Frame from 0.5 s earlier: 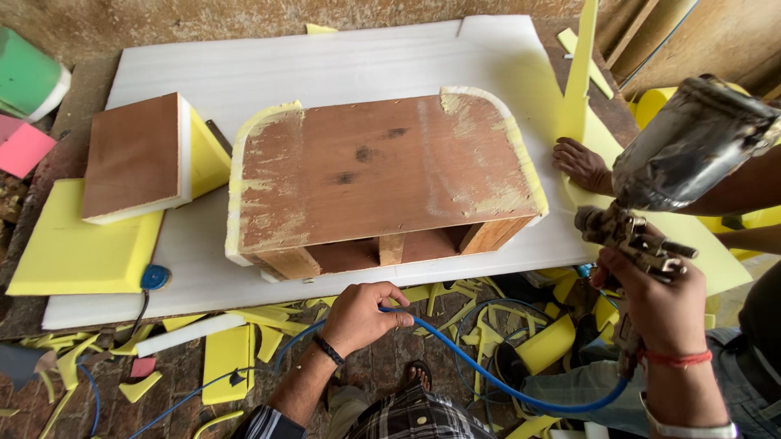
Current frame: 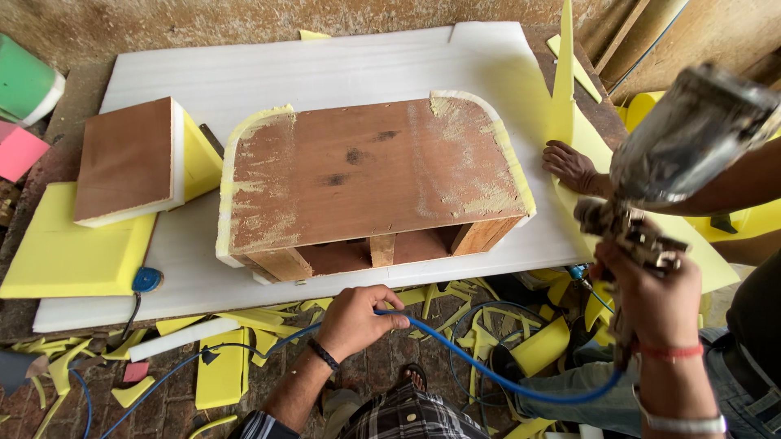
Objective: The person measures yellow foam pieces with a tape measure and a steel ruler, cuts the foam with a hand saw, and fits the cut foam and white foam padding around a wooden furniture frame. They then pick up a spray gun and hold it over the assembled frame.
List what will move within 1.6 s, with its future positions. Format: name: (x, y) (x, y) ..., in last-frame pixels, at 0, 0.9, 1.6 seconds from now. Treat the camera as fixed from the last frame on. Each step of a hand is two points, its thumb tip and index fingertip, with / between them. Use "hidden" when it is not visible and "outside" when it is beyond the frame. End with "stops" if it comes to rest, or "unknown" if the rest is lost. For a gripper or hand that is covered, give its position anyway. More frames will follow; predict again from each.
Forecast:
metal spray gun with cup: (647, 193) (388, 117) (377, 214)
blue air hose: (417, 322) (279, 320) (277, 340)
left hand: (407, 324)/(398, 310) (263, 325)/(252, 314) (267, 340)/(260, 317)
right hand: (603, 244)/(607, 218) (373, 178)/(377, 147) (369, 274)/(366, 250)

